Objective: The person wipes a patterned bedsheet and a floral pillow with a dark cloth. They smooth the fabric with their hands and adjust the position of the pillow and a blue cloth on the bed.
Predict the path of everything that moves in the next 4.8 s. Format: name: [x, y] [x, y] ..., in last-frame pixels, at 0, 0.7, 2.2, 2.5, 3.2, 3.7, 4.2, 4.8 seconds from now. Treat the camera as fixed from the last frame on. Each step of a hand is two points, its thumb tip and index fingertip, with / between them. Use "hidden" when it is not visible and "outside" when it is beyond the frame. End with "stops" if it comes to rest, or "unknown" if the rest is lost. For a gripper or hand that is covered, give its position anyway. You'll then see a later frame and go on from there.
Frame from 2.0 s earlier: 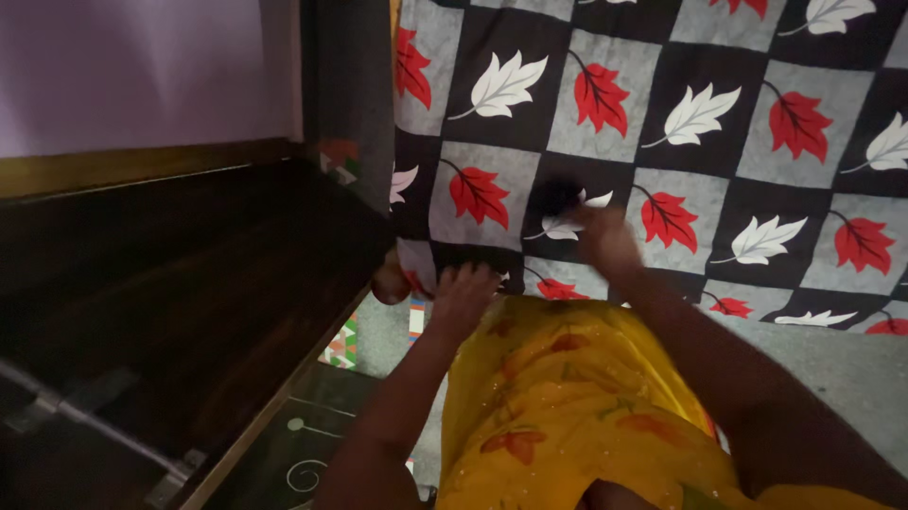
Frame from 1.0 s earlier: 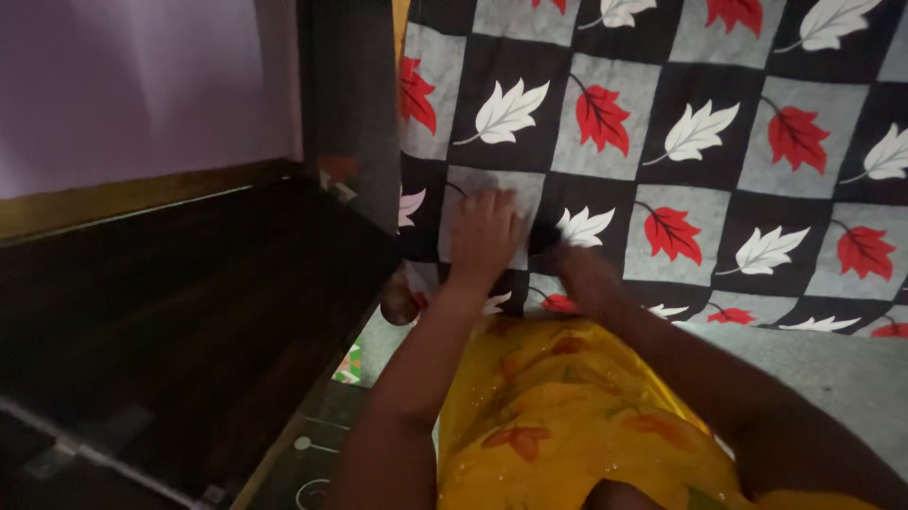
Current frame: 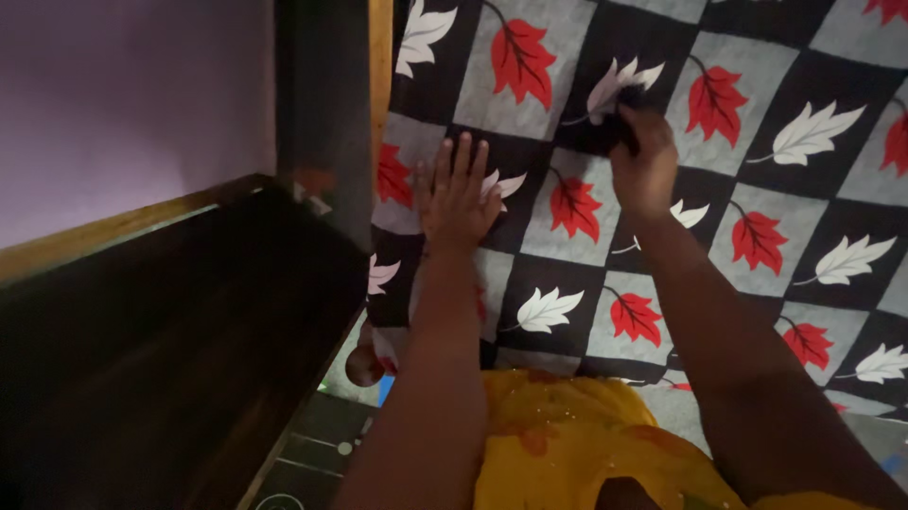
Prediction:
small black cloth: [624, 116] [698, 12] outside outside outside [466, 25] [442, 111] [422, 339]
left hand: [494, 182]/[482, 142] [493, 184]/[478, 147] [496, 188]/[486, 151] [495, 186]/[487, 148] [497, 186]/[486, 149] [496, 183]/[484, 146] [509, 192]/[492, 153] [474, 378]/[477, 347]
right hand: [617, 151]/[617, 117] [694, 47]/outside outside outside outside [474, 73]/[444, 41] [471, 123]/[456, 104] [443, 314]/[412, 302]

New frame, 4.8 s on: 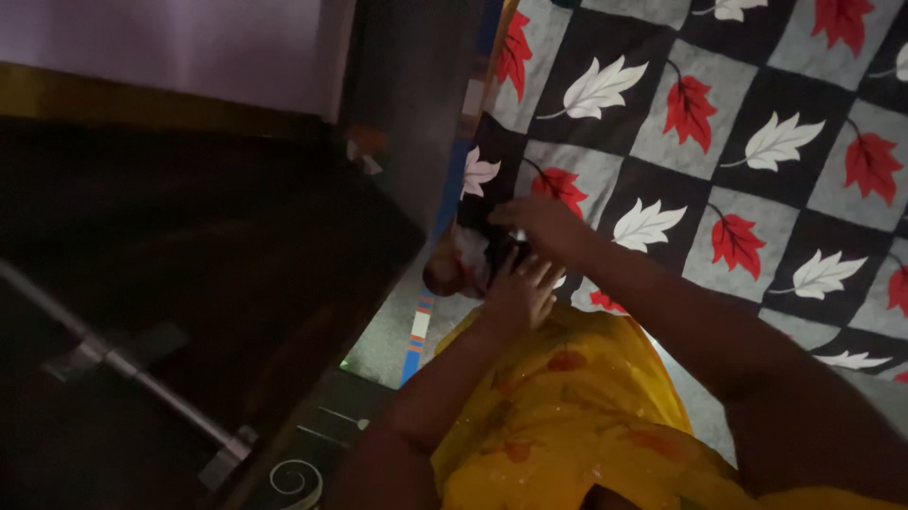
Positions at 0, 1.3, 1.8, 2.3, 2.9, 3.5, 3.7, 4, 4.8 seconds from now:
small black cloth: [504, 248] [511, 305] [575, 289] [586, 282] [647, 299] [719, 256] [702, 296] [810, 339] outside
left hand: [552, 297]/[559, 263] [488, 233]/[456, 205] [446, 237]/[433, 236] [549, 282]/[555, 244] [523, 285]/[545, 239] [604, 298]/[614, 254] [679, 288]/[717, 253] [731, 255]/[754, 210] [733, 225]/[734, 181]
right hand: [529, 221]/[497, 206] [532, 330]/[517, 310] [587, 323]/[568, 295] [587, 320]/[567, 286] [668, 331]/[652, 296] [724, 296]/[716, 271] [707, 335]/[697, 308] [793, 363]/[798, 346] outside

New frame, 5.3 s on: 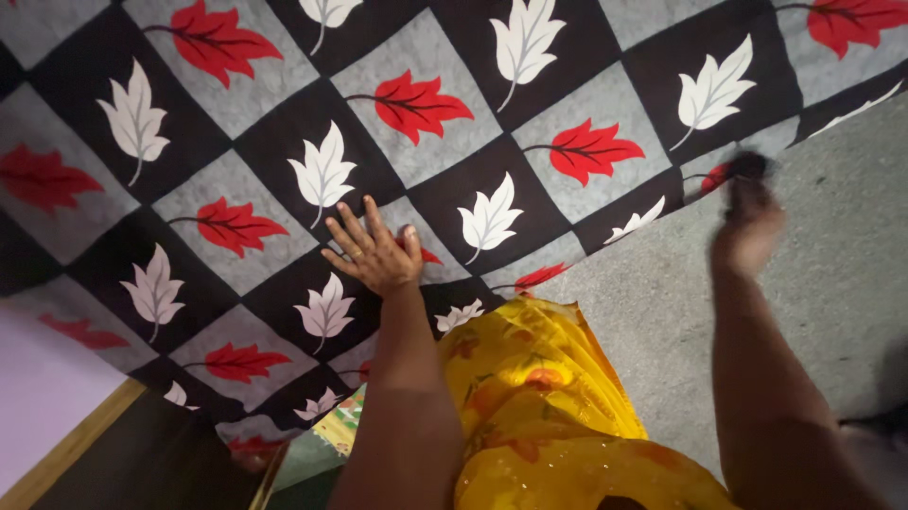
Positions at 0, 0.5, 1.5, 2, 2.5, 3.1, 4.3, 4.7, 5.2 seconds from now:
small black cloth: [746, 173] [668, 43] [704, 113] outside [683, 130] outside [871, 101] outside outside
left hand: [410, 225]/[366, 199] [408, 222]/[365, 197] [407, 219]/[363, 195] [402, 223]/[361, 201] [405, 223]/[361, 201] [401, 231]/[355, 208] outside outside outside
right hand: [747, 184]/[743, 175] [665, 88]/[682, 31] [695, 154]/[678, 144] [816, 19]/outside [719, 114]/[691, 117] outside [878, 99]/[886, 48] outside [858, 51]/[836, 12]

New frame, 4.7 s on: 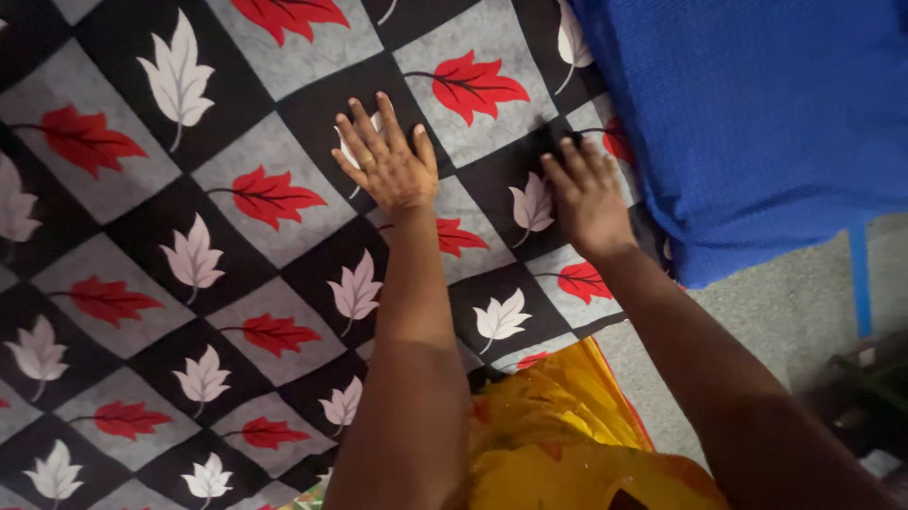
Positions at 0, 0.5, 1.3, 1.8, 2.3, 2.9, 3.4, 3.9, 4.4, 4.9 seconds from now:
small black cloth: [558, 153] [610, 241] [699, 324] [775, 320] outside outside [886, 393] outside outside outside
left hand: [418, 126]/[379, 94] [414, 126]/[374, 93] [550, 289]/[540, 251] [525, 342]/[508, 311] outside/[495, 507] [579, 491]/[548, 470] [580, 461]/[565, 433] [542, 443]/[534, 408] [600, 414]/[604, 373] [829, 342]/[864, 295]
right hand: [563, 194]/[551, 160] [615, 287]/[598, 257] [702, 332]/[696, 323] [790, 313]/[775, 292] outside outside outside outside outside outside

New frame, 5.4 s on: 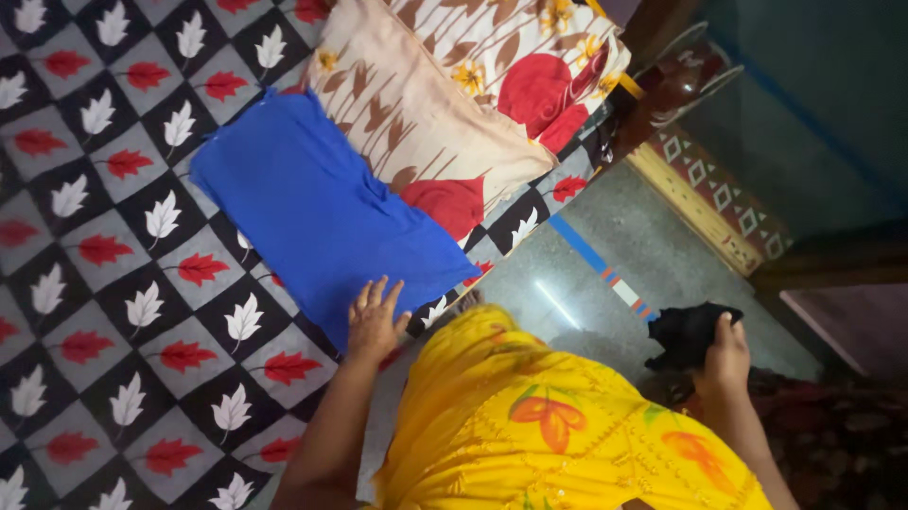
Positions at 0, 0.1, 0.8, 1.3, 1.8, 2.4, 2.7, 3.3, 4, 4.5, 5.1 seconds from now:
small black cloth: [691, 336] [689, 321] [708, 184] [649, 99] [656, 112] [651, 109] [656, 106] [646, 108] [662, 99] [663, 95] [705, 50]
left hand: [409, 315]/[400, 281] [415, 295]/[406, 261] [469, 187]/[465, 150] [506, 165]/[489, 132] [538, 169]/[513, 145] [539, 166]/[516, 141] [543, 158]/[521, 130] [532, 172]/[509, 149] [514, 237]/[489, 217] [561, 190]/[534, 175] [655, 124]/[631, 111]
right hand: [722, 317]/[714, 310] [716, 307]/[716, 299] [748, 169]/[744, 164] [662, 87]/[660, 73] [634, 101]/[625, 117] [636, 90]/[633, 109] [644, 80]/[641, 100] [643, 94]/[634, 101] [667, 114]/[645, 78] [653, 92]/[633, 82] [689, 38]/[685, 47]

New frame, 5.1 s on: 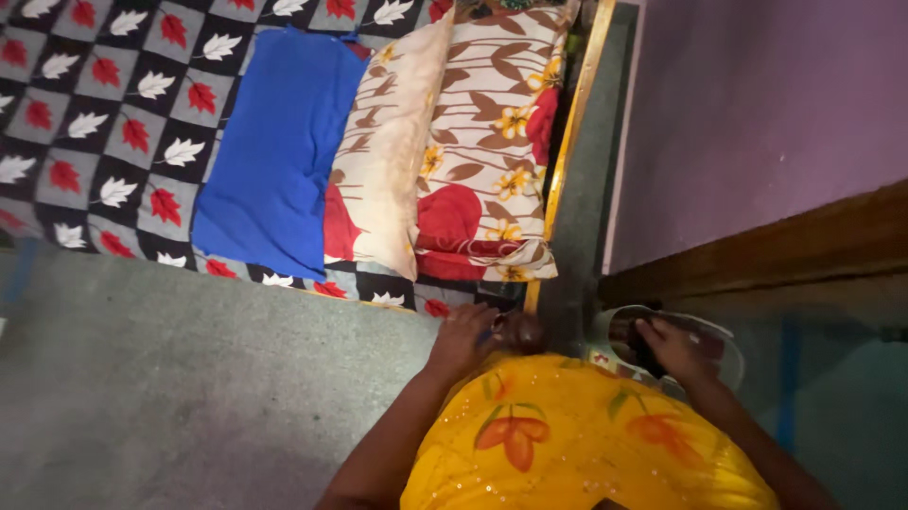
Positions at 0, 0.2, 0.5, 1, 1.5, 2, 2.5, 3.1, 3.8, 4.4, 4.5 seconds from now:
small black cloth: [643, 344] [624, 348] [599, 327] [588, 233] [547, 184] [586, 31] outside outside [589, 37] [548, 172] [550, 171]
left hand: [497, 340]/[493, 311] [496, 339]/[495, 311] [511, 329]/[509, 302] [555, 314]/[544, 300] [543, 310]/[530, 302] [539, 309]/[532, 301] [527, 313]/[525, 310] [512, 320]/[502, 317] [515, 312]/[506, 307] stops
right hand: [636, 320]/[638, 324] [613, 329]/[612, 323] [586, 310]/[595, 312] [581, 227]/[574, 220] [551, 226]/[532, 207] [583, 94]/[570, 69] outside outside [569, 96]/[575, 79] [555, 209]/[542, 194] [555, 210]/[541, 193]

